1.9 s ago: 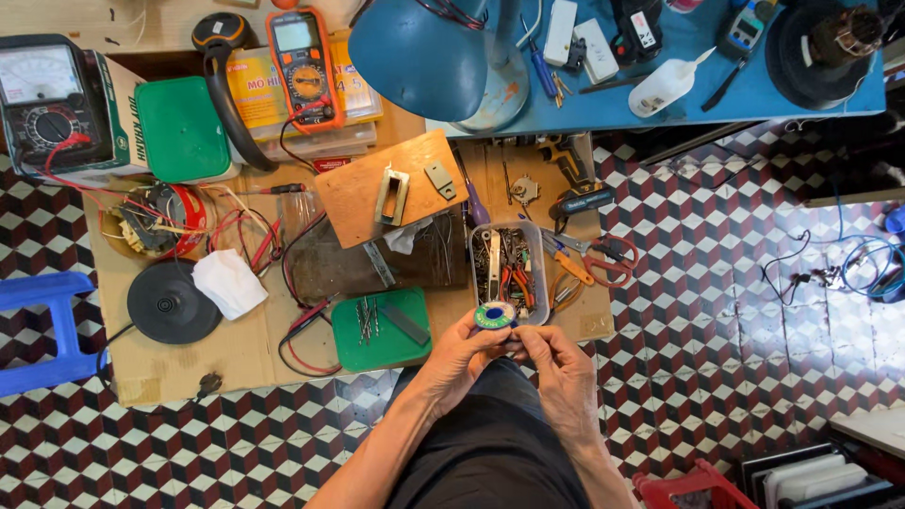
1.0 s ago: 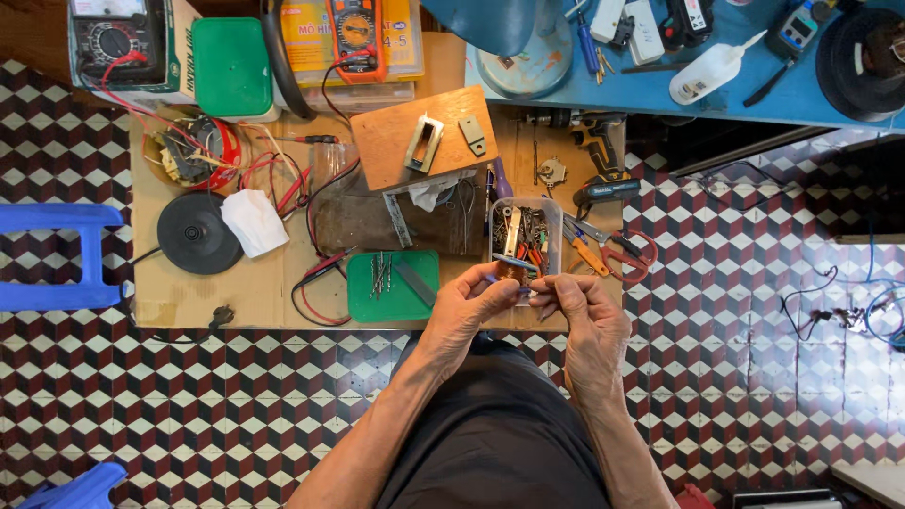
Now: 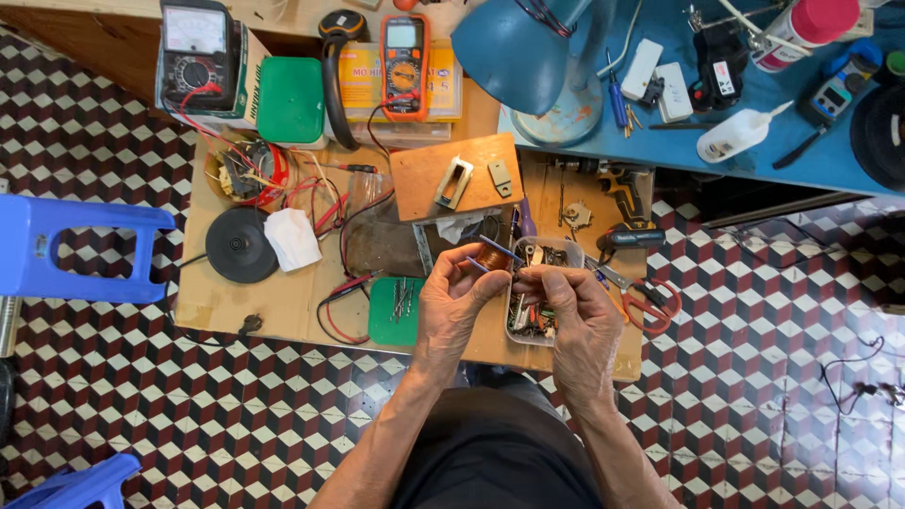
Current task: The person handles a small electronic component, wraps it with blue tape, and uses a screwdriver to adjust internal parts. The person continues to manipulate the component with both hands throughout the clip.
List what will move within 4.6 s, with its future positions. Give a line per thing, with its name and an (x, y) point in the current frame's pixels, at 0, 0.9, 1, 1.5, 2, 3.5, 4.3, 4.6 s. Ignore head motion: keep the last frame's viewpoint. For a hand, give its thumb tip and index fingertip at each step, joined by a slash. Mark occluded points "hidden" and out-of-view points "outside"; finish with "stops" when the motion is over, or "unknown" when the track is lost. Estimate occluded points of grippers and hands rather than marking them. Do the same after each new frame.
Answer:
blue spool of copper wire: (493, 260) (467, 165) (473, 160) (474, 159) (478, 159) (491, 178) (469, 297) (435, 340)
left hand: (500, 280)/(484, 249) (461, 169)/(464, 152) (473, 167)/(469, 149) (489, 163)/(478, 150) (492, 173)/(474, 155) (492, 205)/(493, 159) (461, 323)/(469, 276) (430, 359)/(434, 322)
right hand: (552, 275)/(531, 274) (502, 175)/(498, 177) (504, 170)/(500, 171) (509, 172)/(507, 163) (516, 183)/(509, 180) (540, 193)/(539, 198) (527, 279)/(523, 301) (488, 313)/(484, 329)

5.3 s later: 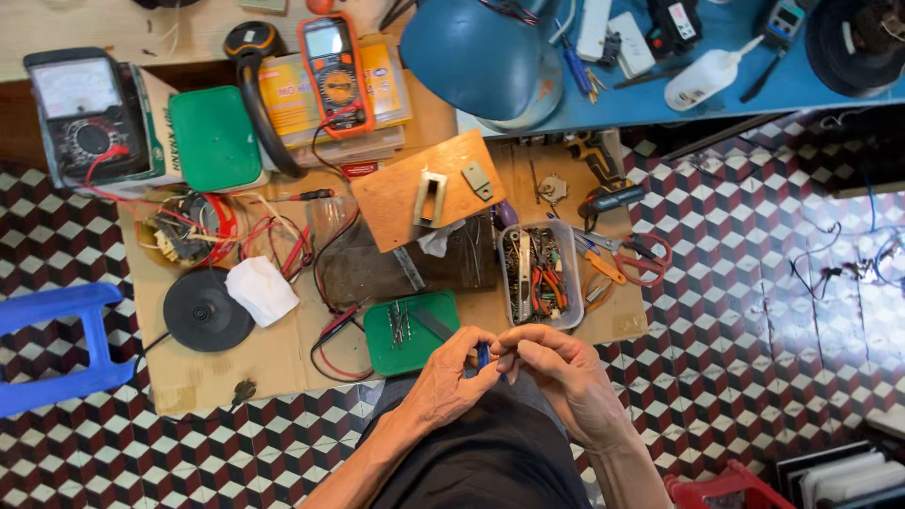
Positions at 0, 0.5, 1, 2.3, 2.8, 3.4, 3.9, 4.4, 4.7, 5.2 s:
blue spool of copper wire: (488, 356) (480, 334) (465, 328) (514, 276) (504, 257) (505, 258) (508, 256) (515, 259) hidden hidden
purple-handled screwdriver: (505, 213) (505, 213) hidden (567, 287) (546, 258) (560, 266) (561, 271) (540, 260) (543, 245) hidden
left hand: (499, 369)/(495, 346) (484, 326)/(479, 326) (457, 323)/(459, 325) (515, 271)/(515, 271) (503, 259)/(498, 260) (507, 250)/(503, 257) (512, 252)/(506, 256) (528, 262)/(523, 264) (525, 260)/(520, 258) (515, 244)/(509, 223)
right hand: (529, 347)/(506, 343) (676, 297)/(649, 297) (487, 214)/(492, 203) (570, 298)/(565, 288) (553, 270)/(548, 251) (563, 275)/(558, 261) (562, 280)/(558, 268) (542, 271)/(539, 256) (550, 250)/(549, 229) (533, 218)/(521, 211)

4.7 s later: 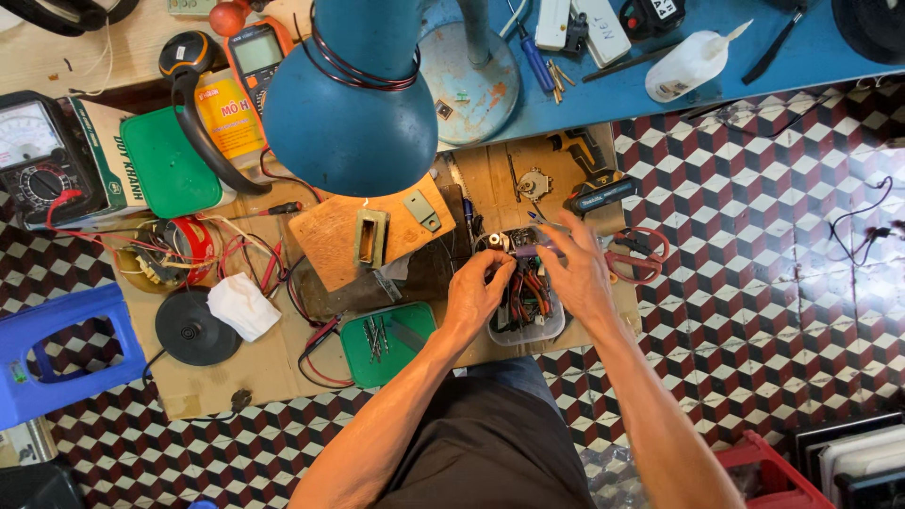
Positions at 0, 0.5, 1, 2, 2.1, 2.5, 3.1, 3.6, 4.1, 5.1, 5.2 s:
purple-handled screwdriver: (527, 250) hidden hidden (571, 233) stops
small rectangular transformer bobbin: (371, 238) (371, 238) (371, 238) (386, 216) (386, 217) (395, 229) (395, 221) (395, 226) (376, 236) (383, 223) (383, 227)
left hand: (509, 266)/(506, 262) (485, 265)/(478, 239) (473, 262)/(470, 247) (405, 222)/(370, 201) (403, 223)/(371, 203) (394, 240)/(387, 204) (404, 248)/(380, 202) (406, 252)/(380, 209) (358, 247)/(371, 221) (400, 240)/(373, 218) (400, 244)/(374, 219)
right hand: (537, 254)/(537, 228) (498, 241)/(488, 228) (481, 247)/(487, 243) (467, 252)/(468, 245) (467, 253)/(468, 245) (467, 252)/(466, 248) (464, 251)/(465, 243) (463, 245)/(459, 239) stops

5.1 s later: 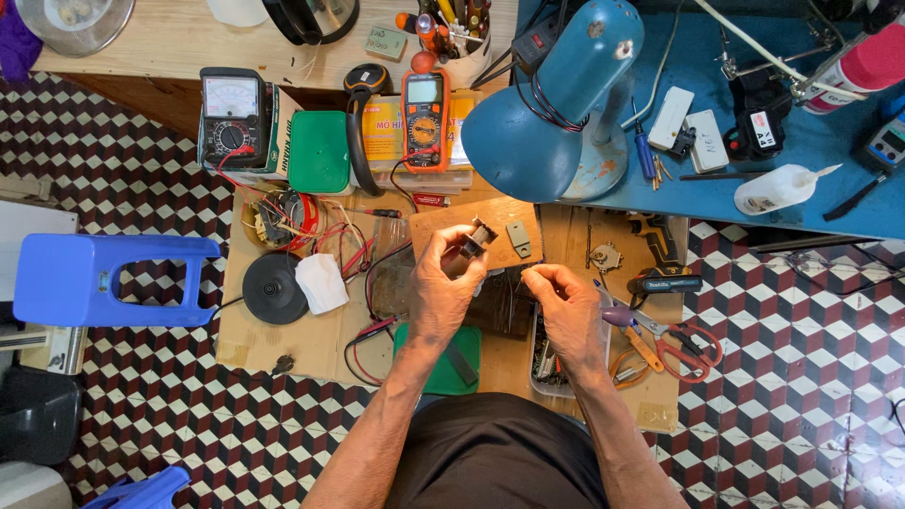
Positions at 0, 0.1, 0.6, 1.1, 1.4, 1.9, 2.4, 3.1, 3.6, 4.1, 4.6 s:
small rectangular transformer bobbin: (477, 239) (475, 241) (476, 241) (474, 244) (474, 245) (474, 245) (474, 247) (477, 251) (480, 257) stops
left hand: (485, 255)/(471, 232) (484, 258)/(473, 232) (486, 254)/(474, 234) (487, 258)/(475, 230) (486, 258)/(475, 231) (487, 258)/(476, 231) (486, 259)/(477, 232) (483, 266)/(478, 238) (481, 272)/(482, 241) stops
right hand: (529, 275)/(524, 273) (530, 274)/(524, 273) (527, 274)/(521, 272) (526, 275)/(521, 271) (525, 275)/(521, 272) (525, 277)/(520, 273) (524, 278)/(519, 276) (509, 285)/(500, 288) stops

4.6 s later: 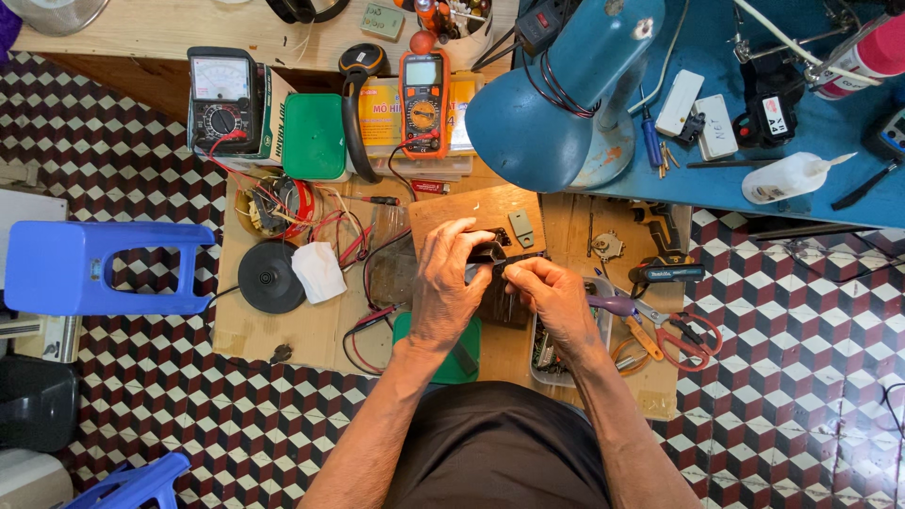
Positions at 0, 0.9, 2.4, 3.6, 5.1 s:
small rectangular transformer bobbin: (486, 252) (492, 259) (496, 269) (499, 269) (509, 272)
left hand: (482, 265)/(485, 235) (493, 271)/(489, 246) (505, 288)/(499, 253) (509, 289)/(507, 255) (515, 289)/(511, 259)
right hand: (512, 270)/(505, 276) (514, 266)/(506, 268) (530, 266)/(514, 270) (517, 231)/(513, 237) (530, 265)/(524, 259)

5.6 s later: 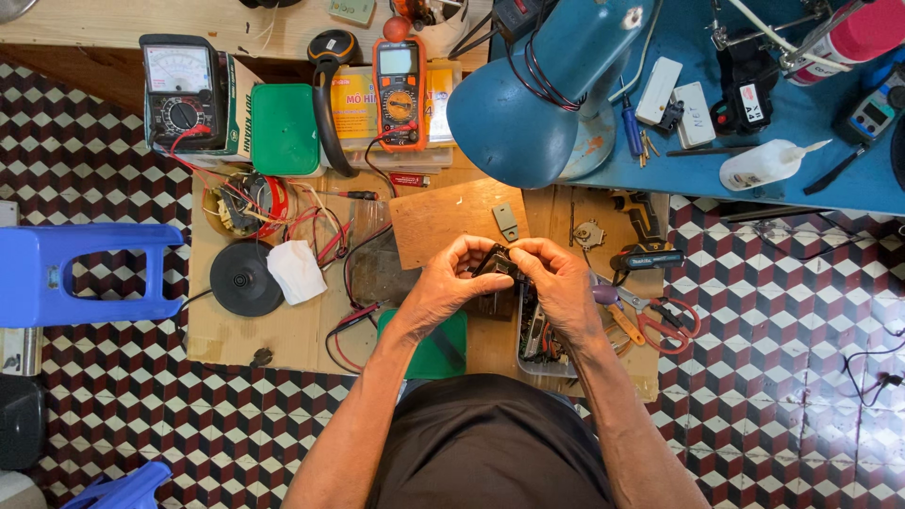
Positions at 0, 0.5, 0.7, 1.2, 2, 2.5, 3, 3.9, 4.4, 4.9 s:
small rectangular transformer bobbin: (498, 264) (501, 266) (501, 267) (487, 252) (483, 232) (482, 235) stops
left hand: (505, 282)/(500, 251) (506, 282)/(501, 252) (507, 283)/(503, 253) (492, 266)/(488, 236) (482, 248)/(482, 221) (484, 251)/(482, 222) (482, 250)/(481, 223) (481, 251)/(480, 223) (481, 250)/(480, 223) (489, 254)/(479, 226)
right hand: (517, 256)/(509, 251) (519, 256)/(511, 252) (520, 257)/(512, 252) (554, 269)/(545, 256) (512, 224)/(504, 218) (503, 228)/(503, 229) stops

